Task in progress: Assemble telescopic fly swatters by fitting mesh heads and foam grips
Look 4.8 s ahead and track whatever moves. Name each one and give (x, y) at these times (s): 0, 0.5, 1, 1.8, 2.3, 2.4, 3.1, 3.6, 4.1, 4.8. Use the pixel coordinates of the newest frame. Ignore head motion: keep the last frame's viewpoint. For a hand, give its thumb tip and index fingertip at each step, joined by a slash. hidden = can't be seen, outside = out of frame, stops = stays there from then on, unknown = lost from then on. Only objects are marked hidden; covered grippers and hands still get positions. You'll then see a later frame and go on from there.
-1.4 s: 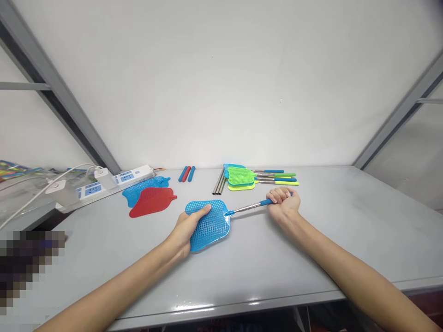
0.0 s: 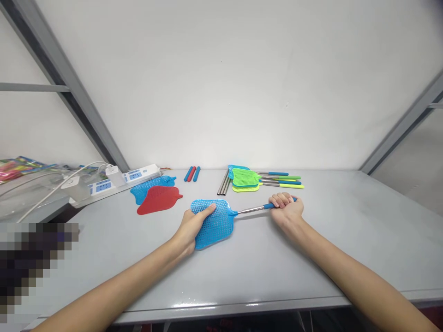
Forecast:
blue fly swatter with blue grip: (233, 214) (234, 213) (235, 213) (234, 213) (234, 212) (234, 212) (234, 209) (234, 208) (232, 205) (237, 210)
left hand: (218, 205)/(217, 208) (218, 206)/(219, 206) (215, 205)/(217, 206) (210, 200)/(220, 205) (210, 200)/(220, 205) (210, 201)/(220, 204) (215, 202)/(213, 212) (216, 204)/(214, 216) (206, 195)/(209, 198) (217, 205)/(221, 208)
right hand: (289, 195)/(291, 204) (288, 196)/(291, 204) (287, 196)/(291, 202) (284, 198)/(289, 201) (282, 197)/(287, 200) (282, 197)/(287, 200) (277, 195)/(284, 197) (274, 189)/(279, 189) (280, 180)/(272, 182) (287, 180)/(286, 192)

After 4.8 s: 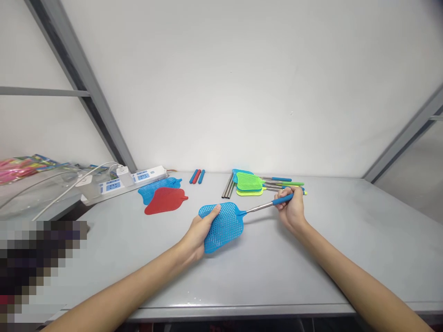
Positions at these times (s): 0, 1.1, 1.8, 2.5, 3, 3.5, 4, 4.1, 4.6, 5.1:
blue fly swatter with blue grip: (242, 213) (242, 213) (239, 210) (239, 208) (249, 207) (253, 205) (247, 201) stops
left hand: (223, 207)/(226, 210) (221, 205)/(225, 209) (219, 202)/(223, 205) (218, 199)/(224, 201) (230, 207)/(235, 203) (230, 208)/(235, 210) (219, 197)/(226, 199) (219, 197)/(225, 198) stops
right hand: (291, 186)/(289, 197) (294, 180)/(291, 195) (290, 183)/(285, 193) (258, 196)/(256, 203) (252, 201)/(254, 208) (255, 198)/(258, 205) (260, 194)/(258, 197) (258, 196)/(258, 199) (257, 195)/(251, 199) (257, 195)/(255, 201)

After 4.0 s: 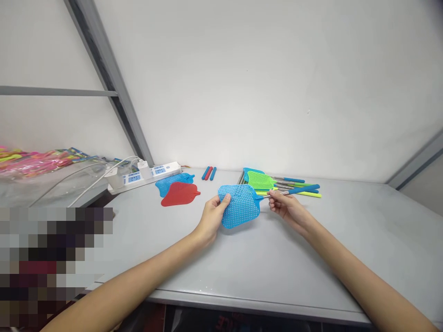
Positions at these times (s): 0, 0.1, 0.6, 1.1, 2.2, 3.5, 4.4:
left hand: (232, 193)/(238, 195) (231, 193)/(237, 194) (230, 191)/(235, 194) (231, 191)/(236, 192) (230, 193)/(236, 195) (236, 197)/(239, 195) (236, 201)/(240, 205)
right hand: (272, 193)/(270, 195) (271, 194)/(270, 198) (270, 193)/(263, 197) (270, 193)/(267, 200) (269, 194)/(268, 204) stops

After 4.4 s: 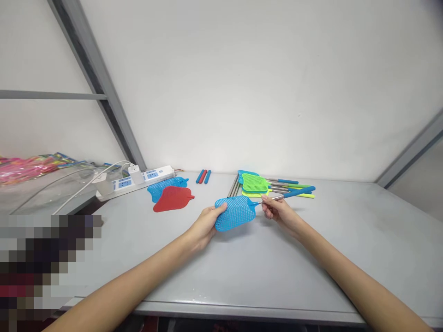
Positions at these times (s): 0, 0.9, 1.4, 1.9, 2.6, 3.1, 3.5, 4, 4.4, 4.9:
blue fly swatter with blue grip: (254, 205) (272, 190) (277, 189) (273, 185) (267, 179) stops
red mesh swatter head: (173, 198) (173, 198) (173, 198) (173, 198) (173, 198) (173, 198) (172, 199) (200, 209) (206, 226) (204, 223)
left hand: (230, 204)/(234, 208) (223, 207)/(229, 213) (225, 208)/(231, 216) (226, 208)/(232, 216) (230, 209)/(235, 219) (217, 196)/(218, 197) (208, 201)/(201, 201) (227, 211)/(226, 211) (227, 210)/(230, 206) (220, 231)/(218, 200)
right hand: (263, 195)/(265, 209) (281, 186)/(280, 194) (281, 184)/(277, 185) unknown

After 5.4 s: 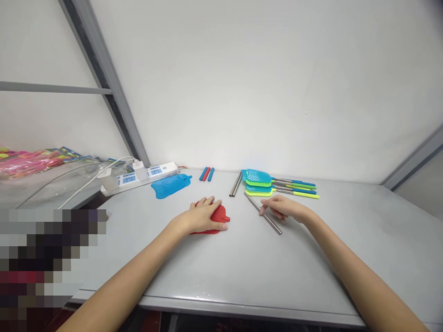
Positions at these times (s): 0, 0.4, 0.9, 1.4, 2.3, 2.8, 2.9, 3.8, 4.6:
red mesh swatter head: (210, 218) (211, 217) (213, 214) (212, 215) (213, 215) (214, 214) (213, 214) (217, 215) (227, 222)
metal telescopic rod: (264, 214) (267, 209) (273, 201) (268, 198) (279, 196) (277, 197) hidden hidden (264, 200)
left hand: (228, 229)/(222, 202) (229, 226)/(223, 202) (232, 227)/(226, 200) (227, 228)/(225, 200) (230, 226)/(227, 196) (230, 225)/(228, 197) (231, 224)/(227, 198) (233, 224)/(226, 201) (245, 230)/(238, 206)
right hand: (262, 202)/(264, 216) (268, 213)/(268, 206) (285, 205)/(285, 204) (282, 196)/(283, 200) (292, 185)/(286, 186) (293, 184)/(288, 184) unknown

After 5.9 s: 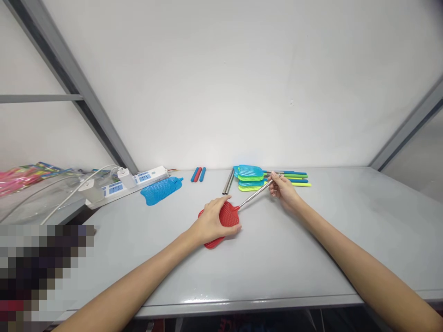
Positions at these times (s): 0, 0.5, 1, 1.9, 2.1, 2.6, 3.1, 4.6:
red mesh swatter head: (219, 223) (220, 224) (220, 225) (219, 226) (219, 228) (218, 228) (216, 227) (216, 191)
metal telescopic rod: (257, 194) (257, 191) (256, 193) (255, 194) (256, 193) (257, 193) (256, 194) (263, 184)
left hand: (239, 228)/(233, 198) (239, 224)/(231, 197) (240, 226)/(232, 198) (240, 229)/(240, 207) (240, 228)/(241, 210) (238, 228)/(241, 210) (240, 233)/(240, 207) (248, 234)/(258, 224)
right hand: (273, 173)/(270, 180) (275, 172)/(272, 179) (274, 172)/(271, 180) (270, 174)/(265, 184) (270, 174)/(264, 183) (266, 182)/(262, 185) (267, 180)/(262, 185) (282, 172)/(277, 178)

